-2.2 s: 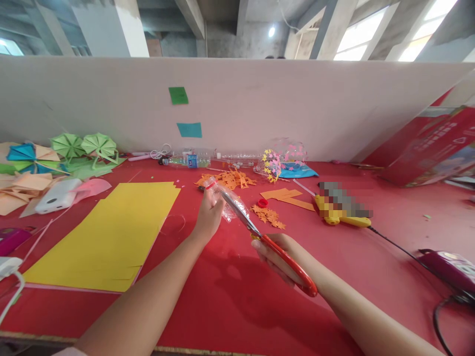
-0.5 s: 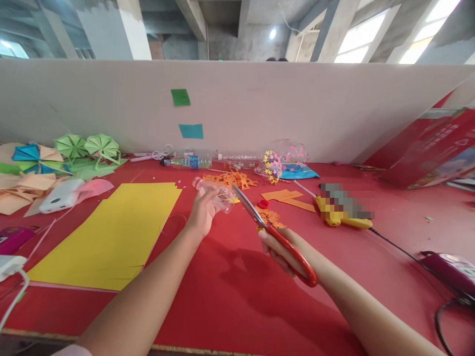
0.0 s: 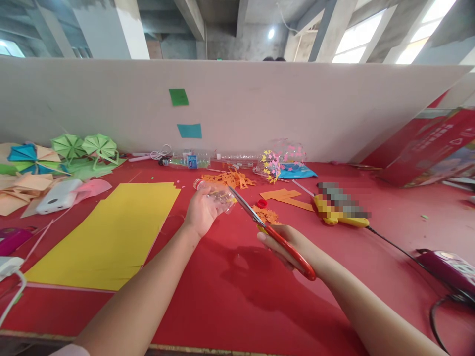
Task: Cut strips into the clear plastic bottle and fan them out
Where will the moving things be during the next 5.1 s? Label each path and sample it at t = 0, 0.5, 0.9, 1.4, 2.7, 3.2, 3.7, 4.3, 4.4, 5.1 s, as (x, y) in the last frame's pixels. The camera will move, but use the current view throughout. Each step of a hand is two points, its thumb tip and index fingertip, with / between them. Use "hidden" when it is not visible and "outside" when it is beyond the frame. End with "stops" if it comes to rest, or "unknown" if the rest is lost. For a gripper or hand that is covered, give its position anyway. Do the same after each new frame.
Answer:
red-handled scissors: (266, 227) (267, 233) (266, 236) stops
right hand: (251, 237)/(275, 249) (251, 240)/(276, 250) (251, 238)/(269, 256) (248, 244)/(268, 259) (246, 243)/(272, 255) (248, 239)/(267, 259) stops

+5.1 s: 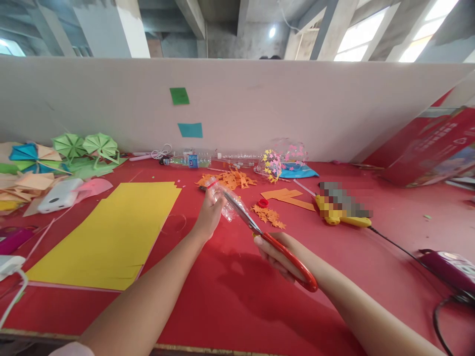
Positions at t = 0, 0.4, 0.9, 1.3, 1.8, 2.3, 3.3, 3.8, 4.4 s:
clear plastic bottle top: (222, 198) (224, 201) (224, 200) (218, 198) (241, 215) (242, 212) (210, 197) (208, 194) (212, 195)
red-handled scissors: (263, 235) (265, 235) (265, 235) (263, 237) (272, 219) (264, 228) (266, 234) (263, 239) (256, 234)
left hand: (227, 194)/(221, 189) (233, 196)/(228, 184) (231, 196)/(225, 186) (222, 192)/(216, 189) (248, 208)/(241, 198) (243, 207)/(245, 201) (212, 191)/(210, 189) (213, 186)/(212, 187) (215, 187)/(213, 189)
right hand: (249, 236)/(269, 257) (250, 233)/(269, 257) (246, 238)/(271, 256) (251, 242)/(269, 261) (257, 224)/(274, 233) (253, 228)/(271, 235) (253, 240)/(268, 254) (252, 247)/(268, 260) (243, 240)/(258, 255)

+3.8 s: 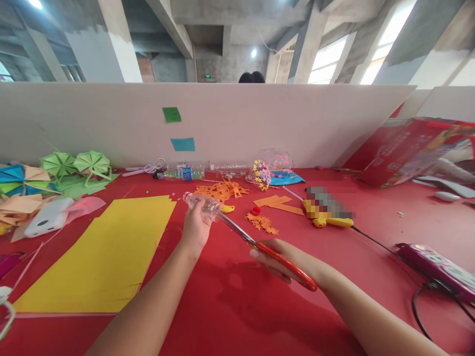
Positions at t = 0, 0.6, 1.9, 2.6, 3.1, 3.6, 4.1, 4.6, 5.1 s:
clear plastic bottle top: (203, 206) (208, 207) hidden hidden (215, 209) stops
right hand: (248, 254)/(264, 266) (239, 248)/(254, 262) (245, 252)/(260, 267) (243, 252)/(261, 266) (241, 252)/(265, 265) (244, 245)/(264, 264) (244, 244)/(261, 264) (246, 242)/(265, 264) (246, 242)/(268, 263)

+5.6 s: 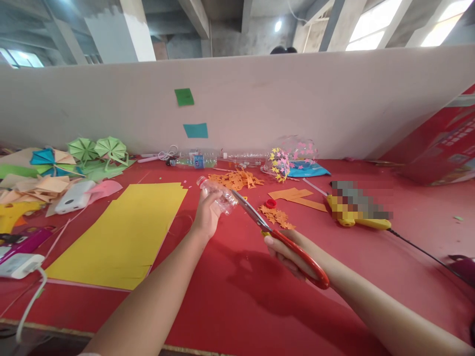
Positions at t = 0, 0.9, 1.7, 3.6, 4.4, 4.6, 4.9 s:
clear plastic bottle top: (217, 195) (213, 195) (210, 197) (218, 197) (224, 198) (224, 198) (227, 200)
left hand: (222, 191)/(216, 187) (213, 189)/(214, 189) (214, 188)/(213, 189) (223, 190)/(217, 183) (226, 192)/(220, 184) (227, 192)/(221, 184) (233, 197)/(227, 184)
right hand: (260, 237)/(278, 258) (259, 242)/(279, 256) (258, 250)/(281, 262) (254, 240)/(277, 262) (255, 240)/(278, 262) (258, 239)/(275, 263) (260, 236)/(273, 261)

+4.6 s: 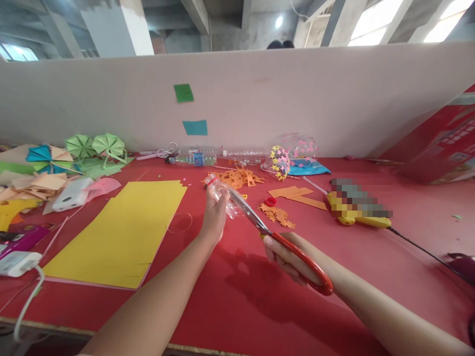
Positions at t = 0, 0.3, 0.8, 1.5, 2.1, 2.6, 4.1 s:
left hand: (227, 190)/(221, 182) (233, 195)/(227, 182) (235, 194)/(228, 183) (241, 199)/(233, 187) (235, 196)/(228, 188) (218, 186)/(217, 187) (222, 188)/(218, 187)
right hand: (259, 237)/(275, 261) (261, 234)/(273, 259) (258, 235)/(276, 259) (257, 234)/(279, 258) (262, 234)/(273, 261) (256, 239)/(276, 251) (262, 240)/(277, 262)

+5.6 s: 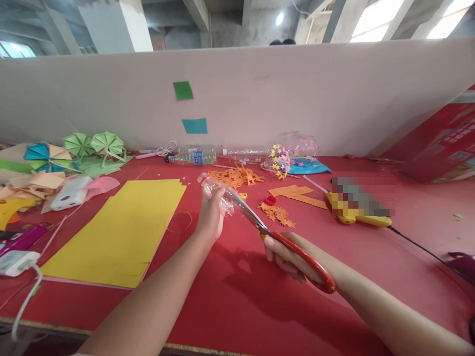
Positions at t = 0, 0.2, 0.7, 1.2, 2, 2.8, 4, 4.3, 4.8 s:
clear plastic bottle top: (217, 193) (217, 193) (223, 196) (223, 196) (225, 196) (228, 198) (220, 196) (211, 193) (211, 194)
left hand: (227, 188)/(217, 181) (225, 187)/(216, 181) (229, 189)/(218, 182) (227, 189)/(219, 181) (230, 194)/(222, 179) (237, 196)/(228, 182) (220, 184)/(219, 186) (211, 185)/(210, 186) (215, 187)/(213, 187)
right hand: (259, 237)/(275, 260) (255, 239)/(277, 260) (261, 236)/(272, 260) (257, 235)/(278, 259) (258, 237)/(280, 258) (258, 236)/(282, 259) (256, 241)/(279, 251) (260, 251)/(289, 254) (259, 242)/(279, 261)

